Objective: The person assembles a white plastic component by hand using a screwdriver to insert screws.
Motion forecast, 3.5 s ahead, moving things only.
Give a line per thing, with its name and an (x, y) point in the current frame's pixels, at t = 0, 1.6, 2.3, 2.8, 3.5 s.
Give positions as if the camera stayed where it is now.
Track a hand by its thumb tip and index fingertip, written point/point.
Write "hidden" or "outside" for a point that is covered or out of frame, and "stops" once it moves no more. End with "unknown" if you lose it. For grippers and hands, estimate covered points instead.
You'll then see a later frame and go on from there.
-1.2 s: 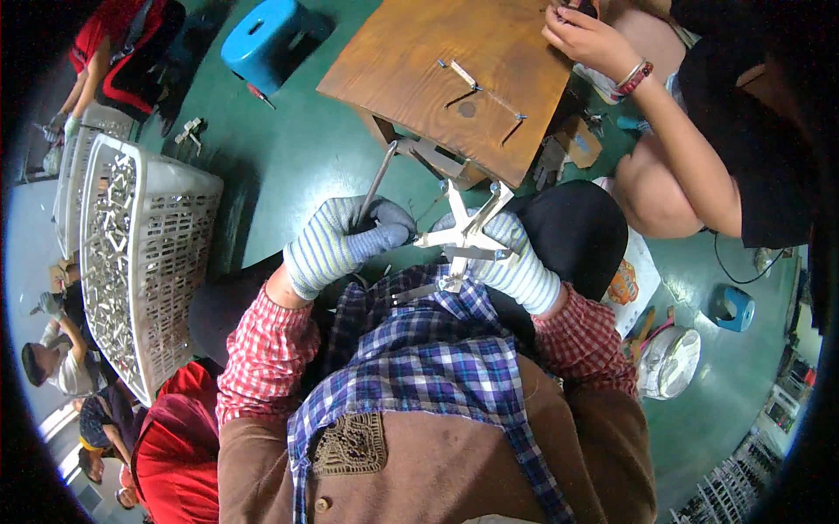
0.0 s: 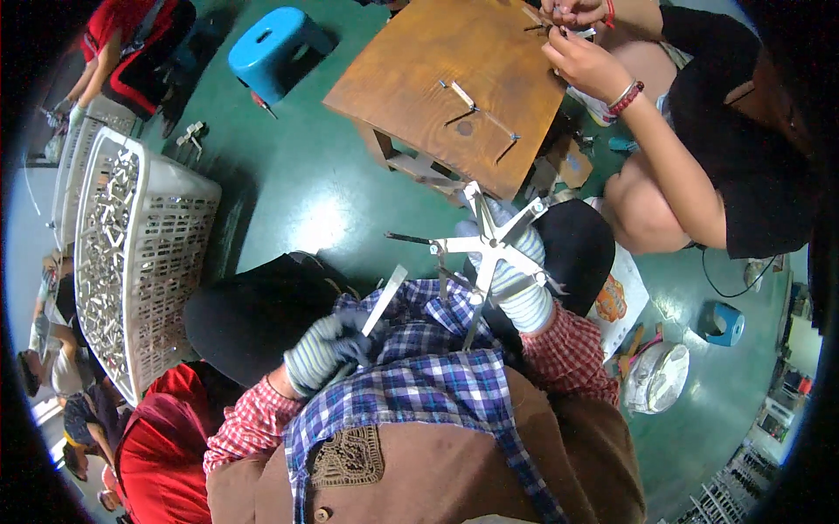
white star-shaped plastic component: (493, 245) (484, 269) (475, 280) (473, 275) (485, 235)
green-handled screwdriver: (371, 322) (337, 345) (332, 340) (339, 315) (399, 226)
left hand: (365, 342)/(376, 326) (359, 335)/(390, 307) (345, 321)/(385, 308) (349, 314)/(375, 272) (382, 239)/(393, 222)
right hand: (509, 210)/(472, 195) (456, 263)/(456, 211) (462, 267)/(449, 223) (445, 280)/(462, 234) (468, 235)/(471, 205)

